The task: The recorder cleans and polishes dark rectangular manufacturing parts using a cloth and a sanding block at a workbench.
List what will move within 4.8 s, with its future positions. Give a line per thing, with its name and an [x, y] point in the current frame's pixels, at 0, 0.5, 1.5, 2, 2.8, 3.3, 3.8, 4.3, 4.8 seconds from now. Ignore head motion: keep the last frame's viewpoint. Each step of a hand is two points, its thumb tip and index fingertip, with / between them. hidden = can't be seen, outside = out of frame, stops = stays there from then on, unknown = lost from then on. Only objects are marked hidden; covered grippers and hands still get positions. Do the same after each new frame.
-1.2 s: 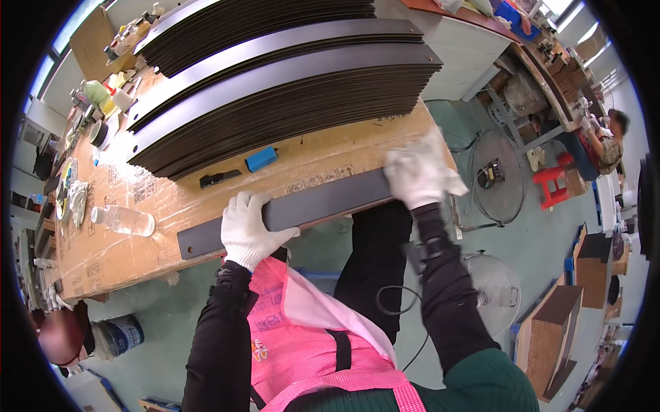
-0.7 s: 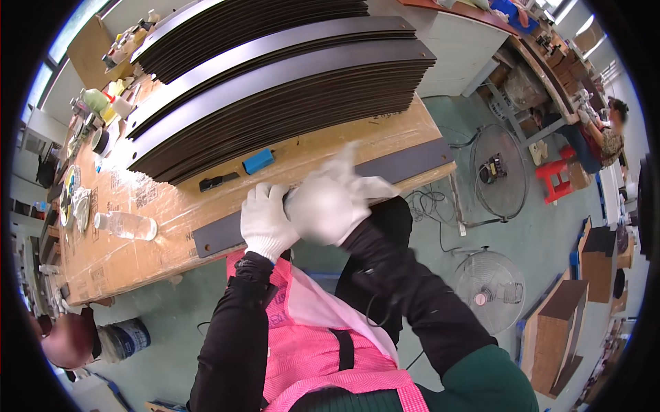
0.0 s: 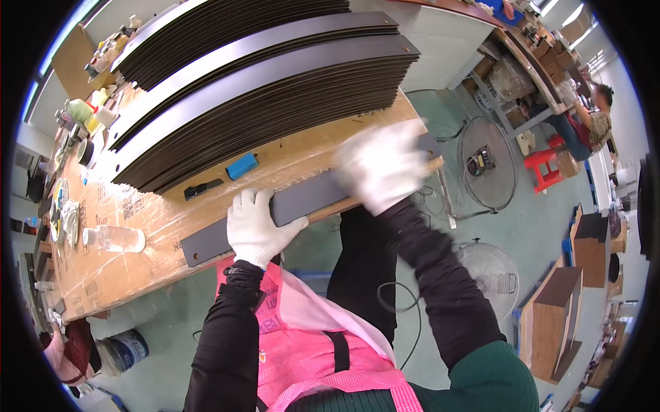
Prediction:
long dark gray strip: [309, 196] [320, 193] [318, 195] [282, 209] [274, 211] [289, 204] [277, 210] [304, 210] [305, 195]
white cloth: [390, 152] [454, 152] [275, 211] [339, 191] [220, 226] [228, 228] [346, 184] [462, 184] [425, 165]
left hand: [301, 222]/[273, 194] [300, 224]/[273, 195] [211, 255]/[197, 223] [211, 263]/[193, 230] [210, 256]/[187, 224] [205, 253]/[185, 224] [258, 244]/[241, 207] [272, 239]/[260, 212] [269, 231]/[247, 200]
right hand: [364, 162]/[366, 152] [453, 136]/[456, 136] [271, 212]/[247, 200] [344, 164]/[334, 176] [220, 215]/[208, 214] [202, 253]/[203, 244] [316, 188]/[330, 187] [462, 174]/[466, 181] [379, 163]/[384, 161]

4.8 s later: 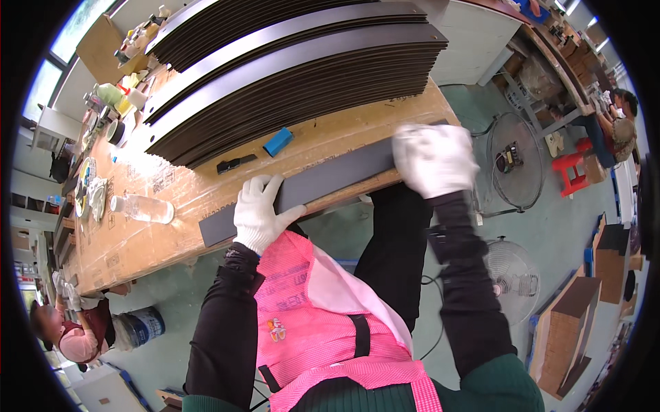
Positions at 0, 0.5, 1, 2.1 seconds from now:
long dark gray strip: [323, 178] [318, 184] [362, 163] [316, 182]
white cloth: [438, 149] [430, 127] [338, 174] [405, 134]
right hand: [393, 148]/[399, 147] [428, 124]/[434, 121] [299, 189]/[300, 179] [394, 135]/[405, 123]

